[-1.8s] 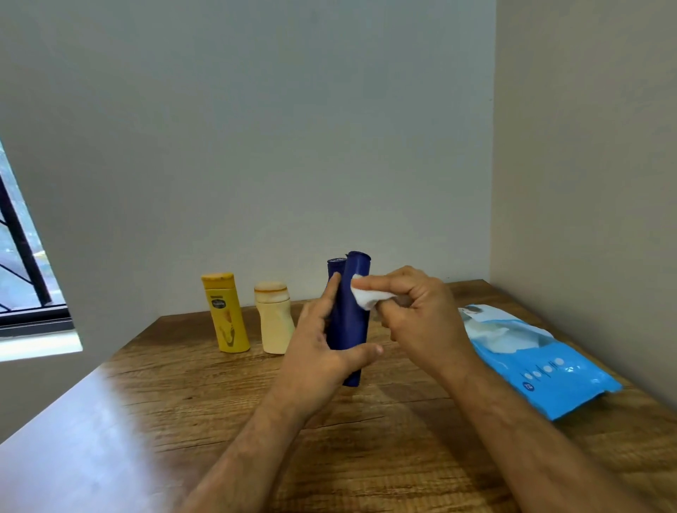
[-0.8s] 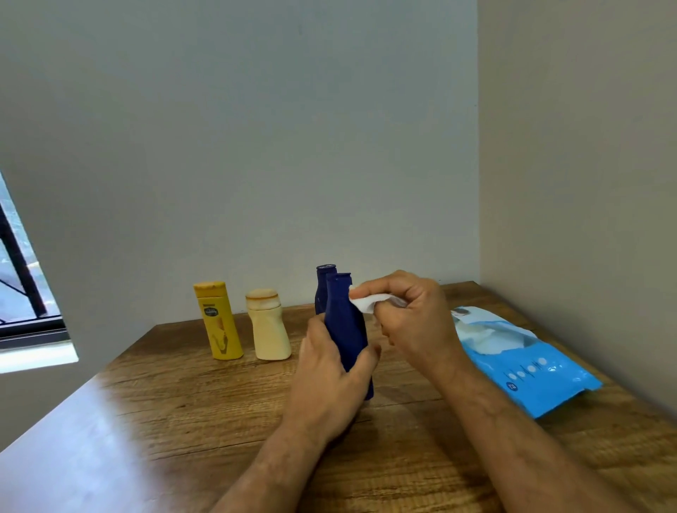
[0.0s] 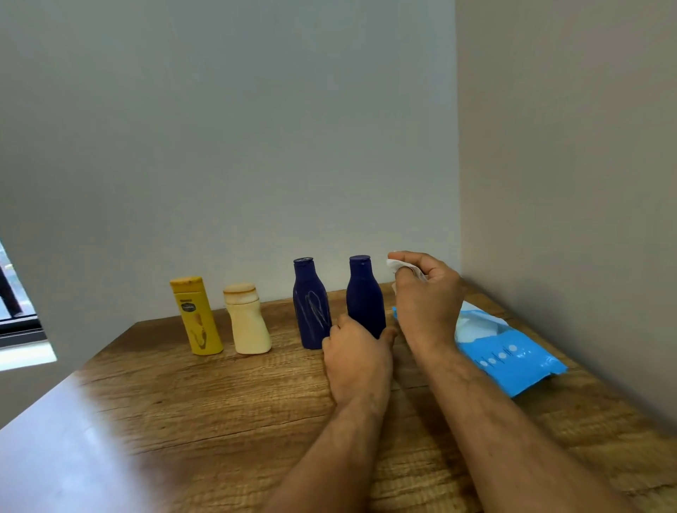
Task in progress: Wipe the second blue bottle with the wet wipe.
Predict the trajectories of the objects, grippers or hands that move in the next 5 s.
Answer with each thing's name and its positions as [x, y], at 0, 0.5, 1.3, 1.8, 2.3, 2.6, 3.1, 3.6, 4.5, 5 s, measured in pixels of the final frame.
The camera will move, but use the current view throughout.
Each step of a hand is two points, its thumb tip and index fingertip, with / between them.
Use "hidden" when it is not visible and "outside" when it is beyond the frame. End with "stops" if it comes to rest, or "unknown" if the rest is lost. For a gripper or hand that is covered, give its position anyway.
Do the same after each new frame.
dark blue bottle: [365, 301] [365, 301] [340, 295] stops
dark blue bottle: [311, 305] [311, 305] [302, 298] [305, 299] [287, 318] [240, 346] [196, 355] [212, 359] [203, 361] [199, 350]
white wet wipe: [404, 268] [397, 273] [370, 287] [365, 286] [345, 294] [315, 314] [285, 310] [297, 321] [287, 330] [287, 322]
left hand: [388, 325]/[353, 319] [386, 339]/[350, 324] [334, 310]/[280, 281] [350, 308]/[284, 274] [333, 328]/[292, 299] [315, 352]/[290, 318] [264, 309]/[279, 301] [247, 309]/[273, 310] [251, 306]/[285, 314] [252, 312]/[270, 306]
right hand: [406, 262]/[395, 252] [395, 263]/[387, 258] [361, 284]/[350, 276] [358, 281]/[348, 274] [340, 292]/[325, 280] [307, 315]/[293, 303] [291, 313]/[273, 300] [297, 323]/[279, 312] [284, 330]/[270, 321] [281, 322]/[270, 313]

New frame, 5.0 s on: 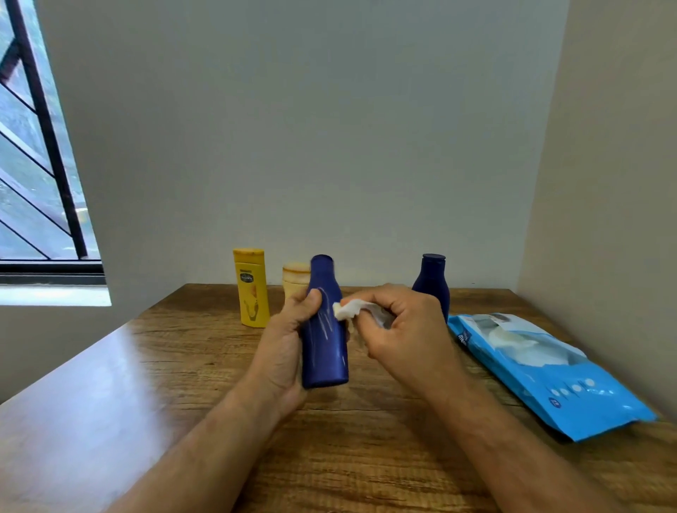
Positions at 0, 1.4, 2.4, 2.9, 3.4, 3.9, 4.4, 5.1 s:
dark blue bottle: [324, 323] [318, 314] [325, 319] [330, 323] [343, 337] [347, 335] [351, 336] [326, 315]
white wet wipe: [358, 310] [352, 359] [335, 358] [338, 342] [362, 303] [376, 293] [387, 278] [360, 325]
left hand: [324, 293]/[335, 290] [309, 293]/[338, 292] [312, 289]/[349, 302] [318, 290]/[356, 306] [333, 296]/[366, 316] [329, 292]/[369, 318] [339, 290]/[372, 312] [321, 288]/[343, 294]
right hand: [351, 308]/[342, 297] [335, 360]/[331, 357] [337, 359]/[315, 352] [337, 346]/[317, 333] [356, 310]/[346, 293] [371, 293]/[360, 279] [389, 282]/[376, 260] [364, 323]/[339, 311]

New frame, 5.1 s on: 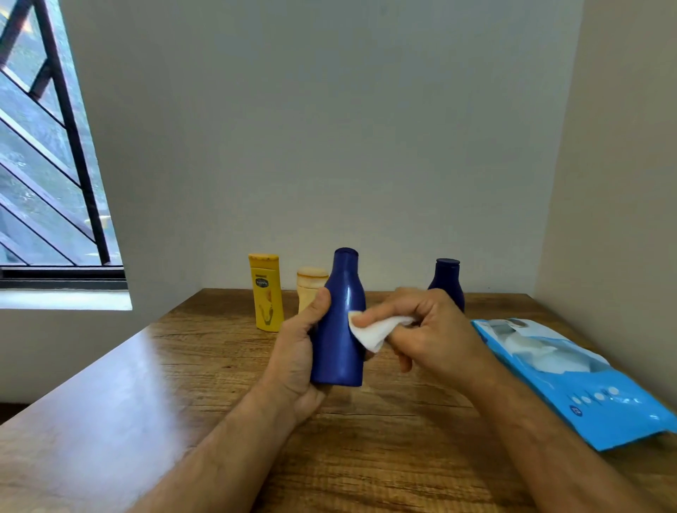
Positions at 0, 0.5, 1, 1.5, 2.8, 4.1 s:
dark blue bottle: [341, 319] [346, 336] [350, 343] [354, 344] [356, 336] [339, 323]
white wet wipe: [374, 330] [369, 325] [381, 302] [368, 324] [359, 347] [361, 334]
left hand: [336, 292]/[357, 299] [332, 289]/[369, 309] [345, 296]/[378, 317] [346, 291]/[395, 317] [336, 302]/[370, 305] [324, 291]/[349, 299]
right hand: [379, 328]/[354, 315] [363, 323]/[348, 313] [372, 296]/[363, 297] [357, 319]/[344, 314] [353, 348]/[335, 334] [371, 332]/[344, 320]

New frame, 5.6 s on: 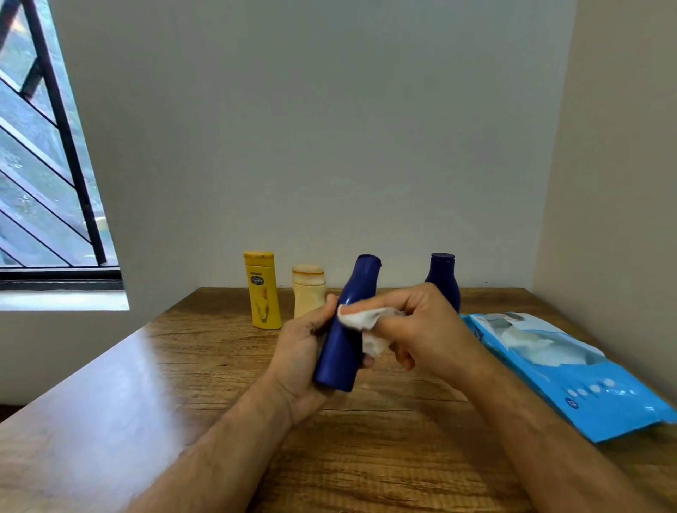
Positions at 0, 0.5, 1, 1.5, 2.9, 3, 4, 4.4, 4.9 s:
dark blue bottle: [348, 325] [349, 334] [349, 333] [349, 320] [331, 314] [331, 315] [331, 318] [329, 316] [328, 314]
white wet wipe: [367, 322] [372, 306] [381, 287] [382, 294] [383, 294] [373, 302] [367, 312] [368, 311] [393, 274]
left hand: [340, 296]/[372, 303] [350, 300]/[367, 305] [349, 305]/[361, 309] [327, 314]/[341, 293] [349, 336]/[336, 299] [351, 338]/[339, 299] [348, 339]/[340, 309] [349, 337]/[341, 303] [356, 325]/[338, 294]
right hand: [357, 316]/[343, 309] [377, 301]/[354, 288] [383, 283]/[367, 270] [373, 286]/[360, 283] [373, 292]/[357, 284] [364, 303]/[351, 293] [363, 316]/[346, 292] [369, 315]/[348, 290] [388, 273]/[380, 276]

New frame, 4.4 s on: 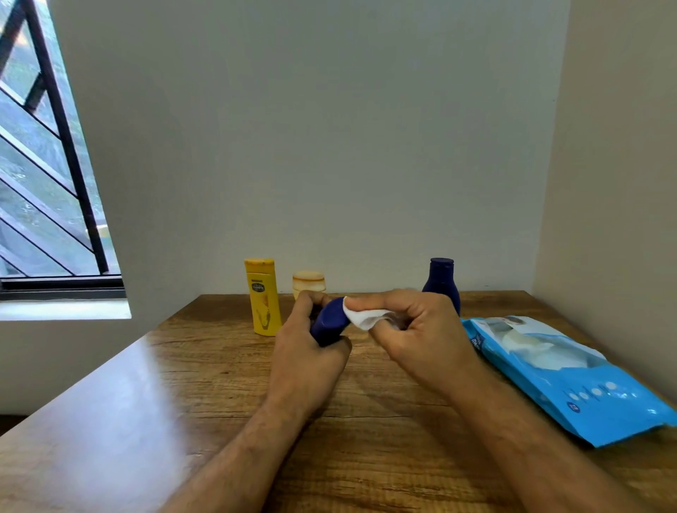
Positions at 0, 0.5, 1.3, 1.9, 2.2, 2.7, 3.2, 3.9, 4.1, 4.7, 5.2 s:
dark blue bottle: [330, 323] [329, 320] [347, 312] [324, 320] [325, 322] [325, 324] [335, 328] [339, 312] [341, 315] [352, 330] [353, 329]
white wet wipe: [368, 317] [393, 280] [391, 288] [379, 294] [376, 303] [367, 315] [376, 310] [382, 296] [374, 303] [378, 295] [375, 307]
left hand: [350, 343]/[342, 310] [357, 331]/[339, 301] [342, 337]/[347, 283] [335, 339]/[318, 308] [334, 345]/[319, 309] [330, 347]/[321, 313] [337, 354]/[332, 315] [366, 323]/[343, 284] [369, 325]/[348, 281] [391, 345]/[350, 287] [367, 336]/[366, 294]
right hand: [370, 321]/[349, 297] [388, 279]/[379, 282] [386, 290]/[375, 292] [369, 289]/[363, 294] [367, 295]/[357, 298] [352, 317]/[343, 308] [363, 313]/[353, 299] [367, 290]/[366, 287] [359, 300]/[354, 286] [363, 291]/[358, 277] [367, 305]/[359, 289]

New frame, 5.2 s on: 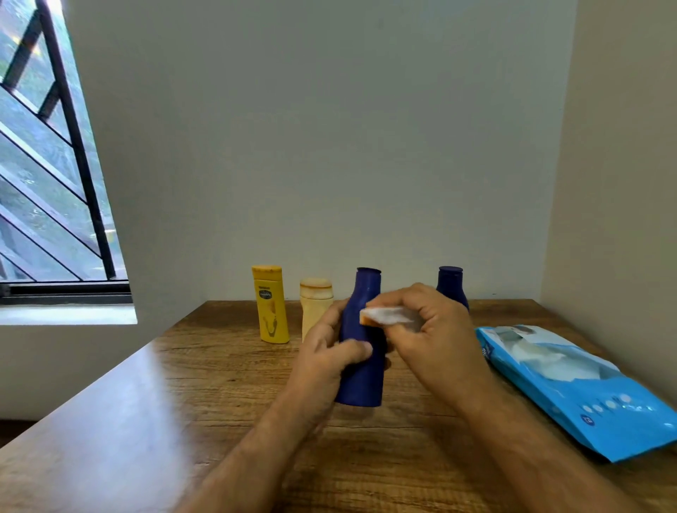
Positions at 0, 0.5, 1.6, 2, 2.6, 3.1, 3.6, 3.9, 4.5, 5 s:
dark blue bottle: [363, 338] [351, 335] [348, 328] [359, 336] [367, 348] [368, 347] [355, 335] [370, 341] [382, 306] [381, 307]
white wet wipe: [385, 316] [367, 346] [352, 359] [387, 307] [400, 291] [408, 291] [362, 346] [407, 297] stops
left hand: [377, 346]/[375, 303] [340, 312]/[363, 305] [333, 302]/[367, 302] [338, 305]/[366, 320] [388, 345]/[395, 323] [356, 315]/[398, 330] [344, 314]/[373, 315] [394, 348]/[375, 319] [411, 328]/[375, 298] [406, 337]/[368, 319]
right hand: [376, 315]/[369, 298] [354, 349]/[364, 338] [339, 369]/[352, 353] [377, 305]/[387, 301] [389, 287]/[398, 290] [396, 284]/[414, 295] [351, 349]/[365, 342] [396, 291]/[411, 289] stops

